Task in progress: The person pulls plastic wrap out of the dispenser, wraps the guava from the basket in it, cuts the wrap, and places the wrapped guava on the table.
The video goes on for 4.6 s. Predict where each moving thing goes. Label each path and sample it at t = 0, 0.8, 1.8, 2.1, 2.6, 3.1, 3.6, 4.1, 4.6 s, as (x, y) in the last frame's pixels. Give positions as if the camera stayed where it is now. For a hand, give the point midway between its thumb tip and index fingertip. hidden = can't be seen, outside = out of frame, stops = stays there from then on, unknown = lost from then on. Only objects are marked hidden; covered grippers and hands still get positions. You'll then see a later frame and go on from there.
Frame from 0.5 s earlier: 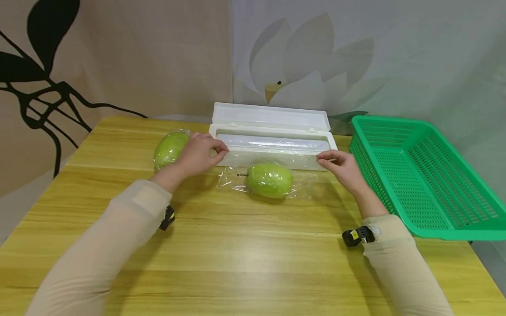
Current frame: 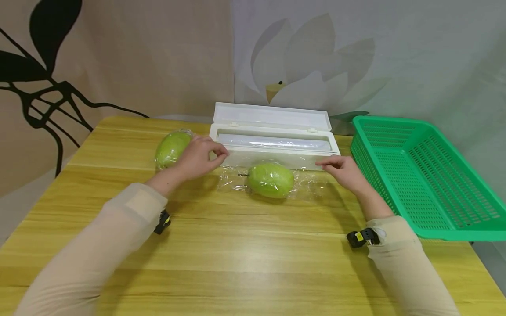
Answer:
green guava: (271, 181) (271, 181) (274, 180) (274, 182) (273, 184) (272, 182) (273, 186) (273, 190) (271, 197)
clear plastic wrap sheet: (272, 176) (271, 183) (285, 179) (286, 179) (282, 190) (278, 189) (281, 197) (276, 203) (274, 208)
left hand: (222, 157) (217, 186) (265, 172) (267, 178) (265, 180) (264, 177) (263, 177) (261, 188) (255, 176)
right hand: (315, 164) (312, 183) (321, 168) (330, 152) (282, 166) (279, 180) (270, 174) (277, 184) (277, 176)

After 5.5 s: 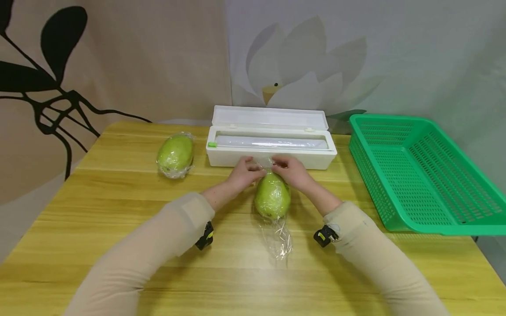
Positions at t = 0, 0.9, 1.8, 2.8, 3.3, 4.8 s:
green guava: (273, 197) (275, 197) (271, 195) (268, 185) stops
clear plastic wrap sheet: (274, 205) (276, 207) (272, 206) (270, 196) stops
left hand: (254, 165) (266, 173) (266, 181) (259, 179) (259, 178) (251, 217)
right hand: (267, 162) (275, 166) (274, 178) (273, 176) (274, 174) (274, 224)

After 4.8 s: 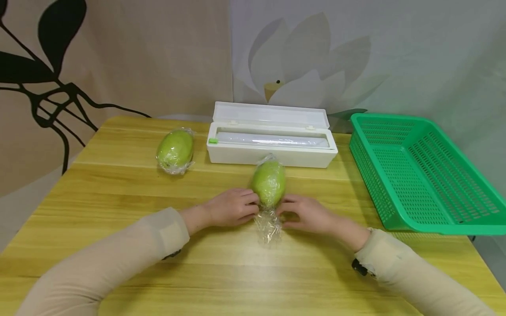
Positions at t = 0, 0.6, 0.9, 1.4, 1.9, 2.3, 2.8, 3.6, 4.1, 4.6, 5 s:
clear plastic wrap sheet: (269, 195) (269, 192) (269, 191) (268, 187) (268, 184) (268, 183) (267, 182) (267, 183) (266, 183) (268, 184) (272, 185)
left hand: (251, 215) (253, 212) (254, 214) (256, 211) (261, 202) (259, 197) (259, 191) (253, 176) (262, 178) (262, 175) (258, 173)
right hand: (274, 222) (274, 216) (273, 216) (275, 208) (273, 201) (271, 198) (269, 194) (275, 175) (274, 175) (276, 175) (282, 177)

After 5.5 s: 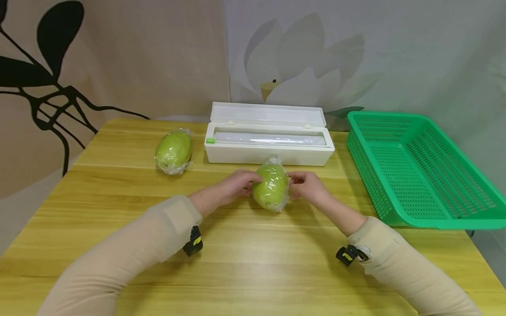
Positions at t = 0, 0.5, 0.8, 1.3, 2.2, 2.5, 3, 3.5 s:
green guava: (271, 186) (273, 186) (277, 188) (280, 188) (266, 169) (255, 157) (238, 145) (195, 136)
clear plastic wrap sheet: (271, 186) (273, 186) (277, 188) (280, 188) (266, 169) (255, 157) (238, 145) (195, 136)
left hand: (257, 180) (259, 175) (258, 180) (268, 185) (252, 166) (243, 156) (227, 146) (183, 132)
right hand: (283, 180) (278, 177) (279, 181) (283, 184) (270, 167) (261, 156) (244, 144) (202, 134)

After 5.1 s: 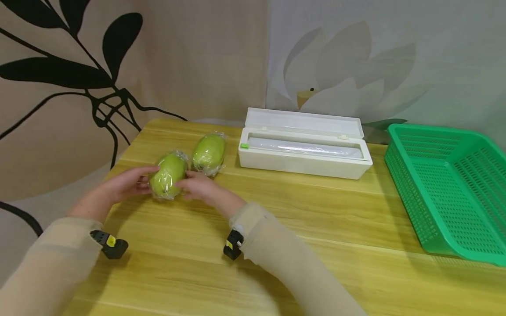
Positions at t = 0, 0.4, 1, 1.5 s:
left hand: (157, 170) (147, 157) (170, 142) (199, 143)
right hand: (173, 179) (190, 178) (236, 170) (257, 167)

